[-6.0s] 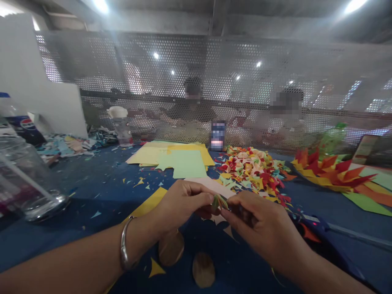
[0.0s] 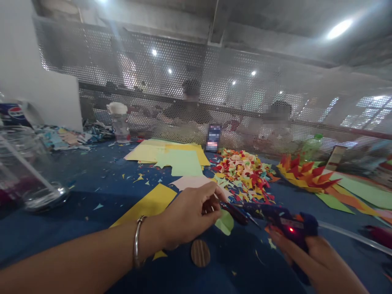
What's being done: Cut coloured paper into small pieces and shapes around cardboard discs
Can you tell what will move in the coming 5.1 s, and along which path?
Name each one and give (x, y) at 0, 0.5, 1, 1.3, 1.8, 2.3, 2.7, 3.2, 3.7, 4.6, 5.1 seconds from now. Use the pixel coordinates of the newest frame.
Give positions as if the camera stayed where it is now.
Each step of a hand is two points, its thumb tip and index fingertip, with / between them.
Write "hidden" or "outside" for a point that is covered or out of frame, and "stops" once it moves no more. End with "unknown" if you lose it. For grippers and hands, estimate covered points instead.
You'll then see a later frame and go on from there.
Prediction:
small green paper petal: (225, 221) (220, 202) (220, 198) (223, 201) (222, 201) (224, 205) (223, 203) (221, 211) (218, 219) stops
blue hot glue gun: (291, 227) (304, 220) (289, 222) stops
yellow paper strip: (146, 207) (146, 207) (146, 207) (146, 207) (146, 207) (146, 207) (146, 207) (146, 207) (146, 207) (133, 229) (139, 221)
dark thread snips: (236, 214) (236, 214) (236, 214) (236, 214) (236, 214) (236, 214) (236, 214) (236, 214) (236, 214) (227, 202) (230, 203)
left hand: (220, 215)/(224, 206) (217, 201)/(213, 197) (216, 197)/(210, 195) (219, 201)/(212, 198) (222, 200)/(217, 201) (225, 208)/(221, 213) (223, 207)/(218, 214) (210, 181)/(206, 186) (199, 185)/(192, 191) (172, 197)/(161, 189) (164, 192)/(171, 180)
right hand: (272, 235)/(285, 258) (291, 222)/(291, 235) unknown

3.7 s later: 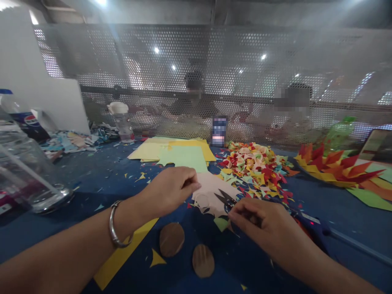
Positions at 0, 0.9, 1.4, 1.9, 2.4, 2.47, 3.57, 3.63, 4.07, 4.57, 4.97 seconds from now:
yellow paper strip: (124, 253) (129, 234) (137, 225) (151, 213) (195, 226) (193, 226) (157, 198) (155, 199) (167, 223) (173, 227) (175, 228)
dark thread snips: (227, 199) (232, 203) (234, 204) (236, 199) hidden hidden (219, 255) (220, 254) (231, 202) stops
larger cardboard disc: (171, 239) (171, 239) (171, 239) (171, 239) (171, 239) (171, 239) (200, 248) (200, 247) (203, 246) stops
smaller cardboard disc: (203, 261) (203, 261) (203, 261) (203, 261) (203, 261) (203, 261) (221, 277) (222, 272) (230, 269) stops
left hand: (199, 184)/(191, 191) (171, 197)/(160, 189) (162, 193)/(172, 179) (185, 178)/(180, 185) (222, 197)/(225, 199) (222, 197)/(224, 202) (188, 163)/(182, 165) (188, 164)/(183, 167) (205, 187)/(196, 188) (211, 193)/(203, 192) (213, 196)/(206, 193)
right hand: (231, 212)/(235, 226) (246, 209)/(246, 210) (255, 220)/(254, 221) (254, 212)/(258, 214) (239, 222)/(234, 214) (236, 226)/(229, 215) outside/(211, 249) (205, 287)/(213, 248) (235, 210)/(242, 229) (231, 209)/(243, 226) (233, 210)/(245, 229)

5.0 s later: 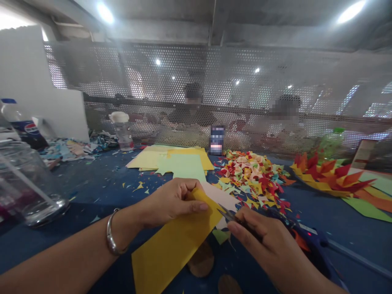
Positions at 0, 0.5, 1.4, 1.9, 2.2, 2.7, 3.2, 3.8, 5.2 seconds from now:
yellow paper strip: (173, 241) (174, 242) (175, 246) (177, 247) (178, 248) (181, 250) (180, 252) (182, 256) (188, 261)
left hand: (211, 207)/(205, 204) (212, 210)/(205, 207) (213, 212)/(208, 209) (217, 213)/(212, 213) (218, 214)/(212, 215) (220, 215)/(216, 218) (221, 218)/(216, 219) (223, 223)/(217, 223) (224, 228)/(219, 236)

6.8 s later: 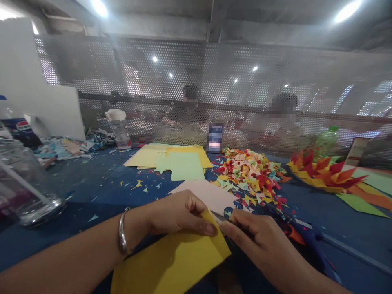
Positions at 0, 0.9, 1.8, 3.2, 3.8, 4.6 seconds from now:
yellow paper strip: (175, 258) (129, 222) stops
dark thread snips: (221, 217) (231, 210) (230, 219) hidden hidden hidden
tiny yellow paper sliver: hidden hidden (203, 186) (221, 206) (222, 213) (222, 219)
left hand: (217, 232)/(211, 238) (206, 226)/(209, 225) (209, 192)/(207, 185) (228, 212)/(222, 212) (228, 227)/(223, 228) (226, 233)/(222, 234)
right hand: (224, 221)/(242, 242) (226, 213)/(246, 228) (233, 224)/(236, 228) (229, 221)/(227, 226) (225, 215)/(226, 219) (221, 218)/(223, 225)

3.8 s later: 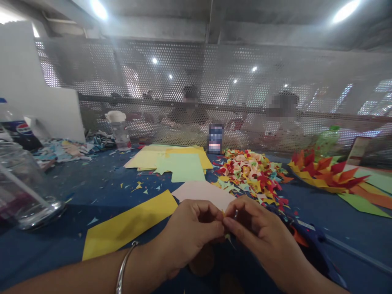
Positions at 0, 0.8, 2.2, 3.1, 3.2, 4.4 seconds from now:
blue hot glue gun: (307, 234) (307, 234) (307, 234) hidden hidden (285, 224)
tiny yellow paper sliver: (223, 215) (223, 221) (225, 221) (211, 200) stops
left hand: (229, 230)/(224, 230) (227, 235)/(223, 237) (231, 230)/(225, 204) (219, 207)/(211, 202) stops
right hand: (226, 217)/(227, 221) (223, 221)/(225, 227) (224, 216)/(228, 226) (265, 205)/(268, 215) (268, 214)/(273, 225) (301, 254)/(301, 261)

